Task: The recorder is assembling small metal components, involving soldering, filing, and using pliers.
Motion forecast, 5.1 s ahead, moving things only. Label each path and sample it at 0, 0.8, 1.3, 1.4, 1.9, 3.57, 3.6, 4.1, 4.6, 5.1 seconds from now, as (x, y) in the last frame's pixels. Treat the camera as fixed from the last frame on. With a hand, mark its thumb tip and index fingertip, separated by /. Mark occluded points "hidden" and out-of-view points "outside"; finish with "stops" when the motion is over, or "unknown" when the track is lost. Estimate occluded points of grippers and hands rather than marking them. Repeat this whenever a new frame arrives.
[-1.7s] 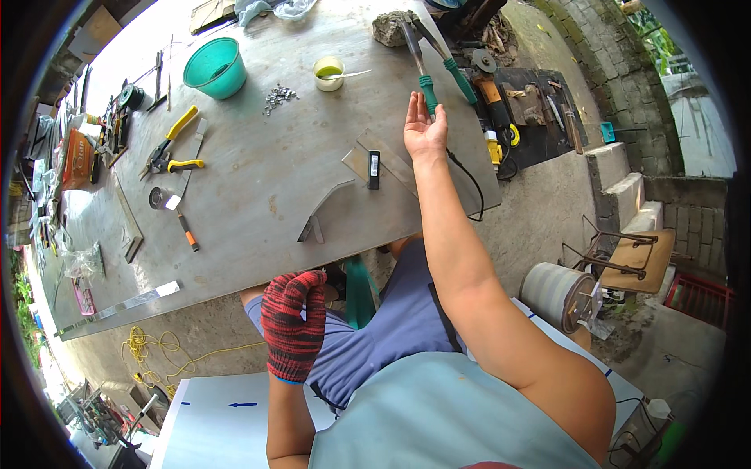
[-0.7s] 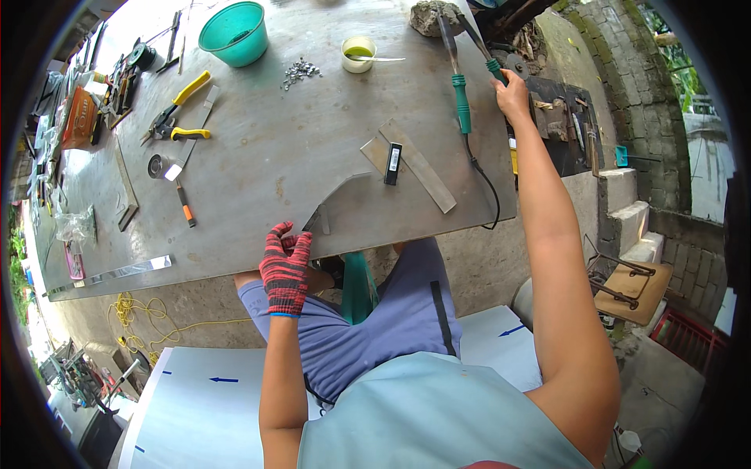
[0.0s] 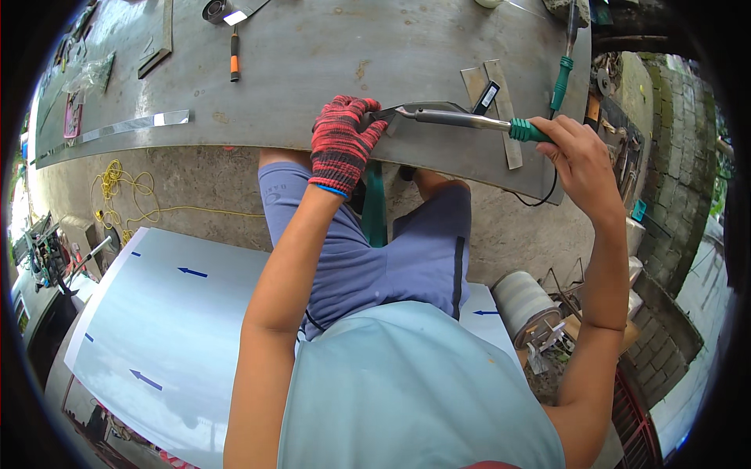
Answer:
green-handled soldering iron: (493, 124) (461, 113) (457, 114) (459, 115) (454, 115) (465, 130) (464, 130) (449, 124) (491, 128) (617, 99)
curved metal strip: (413, 106) (398, 110) (398, 112) (398, 112) (399, 112) (398, 112) (397, 112) (401, 114) (415, 107) (409, 110)
left hand: (381, 124)/(376, 105) (390, 125)/(386, 109) (394, 123)/(385, 109) (394, 123)/(385, 110) (392, 123)/(385, 109) (383, 121)/(375, 107) (384, 121)/(375, 107) (388, 123)/(380, 108) (383, 122)/(376, 108) (365, 130)/(357, 115)
right hand: (543, 144)/(538, 123) (517, 130)/(512, 110) (520, 129)/(512, 108) (520, 128)/(512, 108) (516, 130)/(508, 109) (524, 149)/(519, 128) (524, 146)/(519, 126) (513, 135)/(510, 119) (550, 151)/(549, 130) (601, 124)/(611, 118)

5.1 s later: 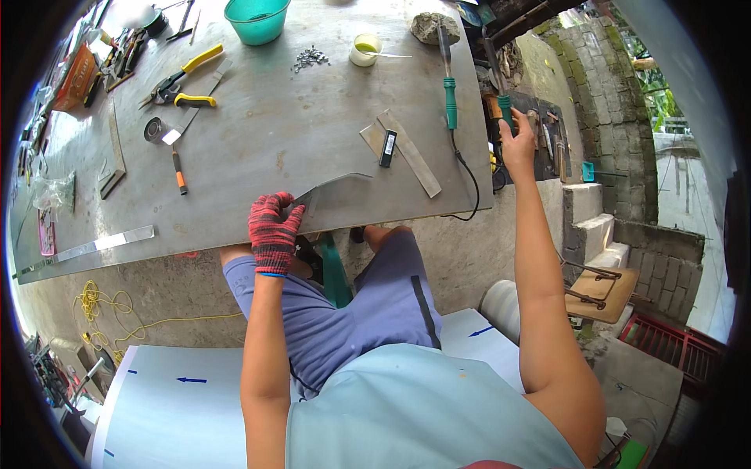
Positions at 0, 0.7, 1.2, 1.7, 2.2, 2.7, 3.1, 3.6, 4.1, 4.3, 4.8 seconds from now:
green-handled soldering iron: (448, 79) (448, 79) (448, 79) (448, 79) (448, 79) (448, 79) (470, 78) (311, 212) (246, 218) (237, 211) (231, 220)
green-handled soldering iron: (501, 91) (473, 73) stops
left hand: (300, 211)/(289, 200) (286, 207)/(274, 198) (301, 215)/(289, 199) (301, 213)/(294, 199) (294, 214)/(280, 197) (309, 233)/(298, 220) (325, 231)/(316, 219) (380, 251)/(383, 234) (318, 242)/(318, 234) (307, 237)/(307, 229) (301, 247)/(303, 243)
right hand: (501, 120)/(509, 110) (471, 92)/(480, 86) (474, 91)/(482, 85) (500, 96)/(506, 91) (444, 154)/(443, 144) (452, 112)/(464, 110) (473, 116)/(476, 118) (373, 269)/(373, 251) (417, 221)/(413, 212) (426, 193)/(420, 185) (402, 214)/(396, 208)

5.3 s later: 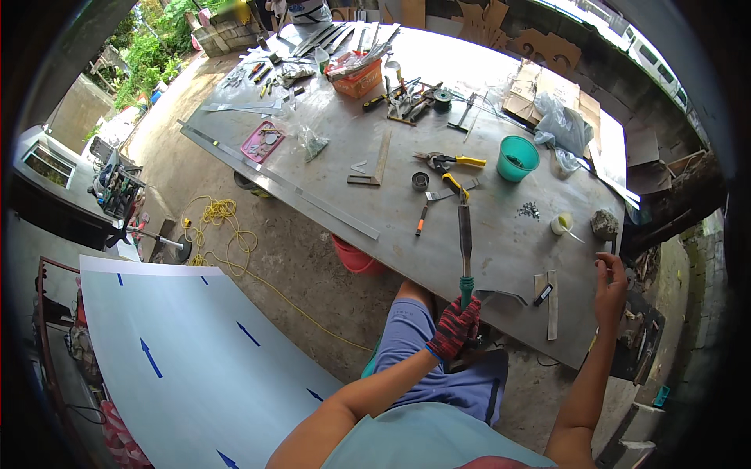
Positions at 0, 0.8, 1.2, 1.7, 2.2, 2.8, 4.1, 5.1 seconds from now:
green-handled soldering iron: (466, 258) (457, 236) (450, 248) (456, 251) (459, 249) (463, 246) (455, 232) (439, 252)
black and yellow screwdriver: (383, 98) (383, 98) (383, 98) (383, 98) (383, 98) (384, 101) (510, 243) (466, 202)
red-handled pliers: hidden hidden (403, 89) (412, 87) (410, 88) (392, 106) (547, 251) (528, 298)
left hand: (476, 303)/(477, 304) (472, 288)/(471, 287) (470, 299)/(469, 292) (475, 296)/(475, 298) (478, 291)/(480, 296) (481, 289)/(481, 294) (460, 287)/(458, 285) (440, 296)/(438, 295)
right hand: (604, 261)/(600, 258) (480, 122)/(477, 124) (406, 101)/(406, 102) (412, 96)/(420, 93) (408, 96)/(416, 87) (392, 102)/(392, 99) (511, 256)/(512, 244) (500, 259)/(510, 246)

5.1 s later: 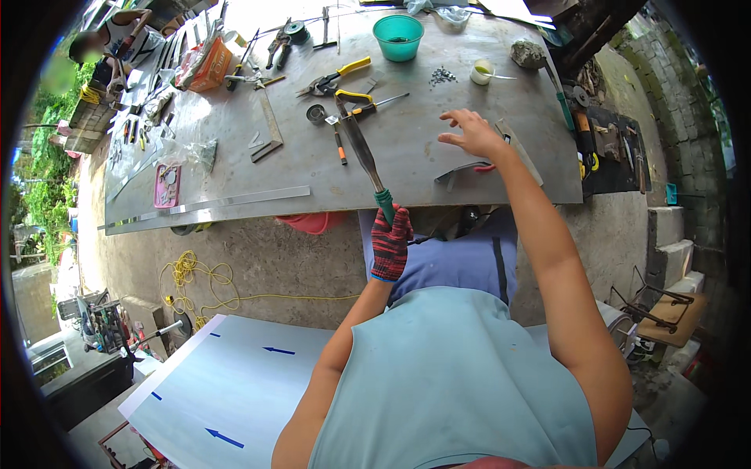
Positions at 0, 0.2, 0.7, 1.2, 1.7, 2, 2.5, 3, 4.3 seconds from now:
green-handled soldering iron: (371, 169) (364, 179) (361, 187) (371, 178) (429, 174) (451, 178) (453, 181) (454, 180) (460, 190)
black and yellow screwdriver: (374, 106) (374, 106) (379, 121) (395, 121) (523, 192) (556, 202) (553, 200) stops
left hand: (402, 209)/(401, 209) (398, 218)/(394, 216) (392, 219)/(389, 217) (401, 216)/(397, 215) (432, 221)/(424, 223) (449, 226)/(438, 223) (447, 230)/(436, 224) (449, 230)/(438, 224) (444, 237)/(433, 232)
right hand: (441, 138)/(443, 121) (388, 128)/(388, 110) (374, 120)/(384, 115) (389, 129)/(405, 126) (537, 208)/(525, 192) (563, 220)/(551, 201) (565, 214)/(549, 199) (572, 205)/(549, 202) (563, 206)/(560, 216)

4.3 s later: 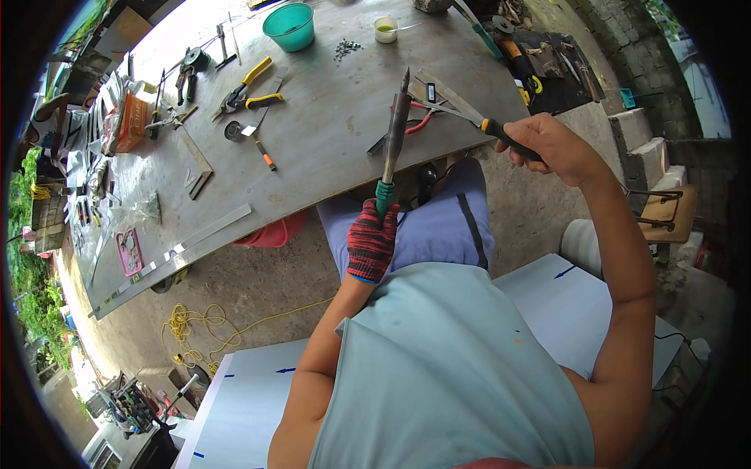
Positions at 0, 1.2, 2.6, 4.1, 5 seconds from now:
green-handled soldering iron: (393, 155) (398, 161) (407, 167) (391, 161) (393, 162)
black and yellow screwdriver: (487, 125) (496, 113) (459, 78) (479, 115) (482, 125)
left hand: (393, 208)/(380, 207) (401, 213)/(391, 214) (407, 222)/(398, 222) (399, 212)/(388, 212) (395, 214)/(383, 213)
right hand: (504, 134)/(507, 146) (517, 130)/(516, 105) (470, 97)/(473, 75) (501, 133)/(502, 109) (496, 140)/(504, 139)

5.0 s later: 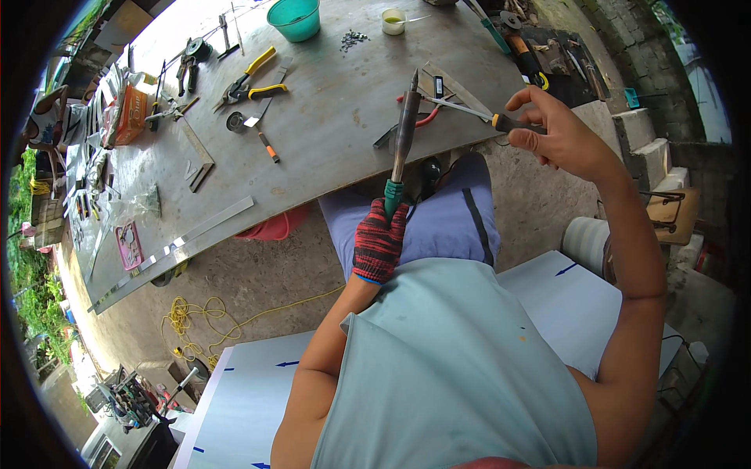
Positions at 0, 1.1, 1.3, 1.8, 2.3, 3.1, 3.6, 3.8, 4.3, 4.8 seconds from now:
black and yellow screwdriver: (495, 121) (498, 139) (500, 145) (502, 137) (495, 145) (504, 150) (515, 162) (513, 154) (517, 169) (518, 181)
right hand: (510, 137)/(517, 136) (511, 150)/(519, 130) (514, 153)/(515, 155) (508, 154)/(513, 134) (501, 148)/(500, 152) (509, 149)/(503, 169) (520, 156)/(513, 181) (511, 160)/(516, 165) (520, 164)/(523, 189) (526, 179)/(517, 205)

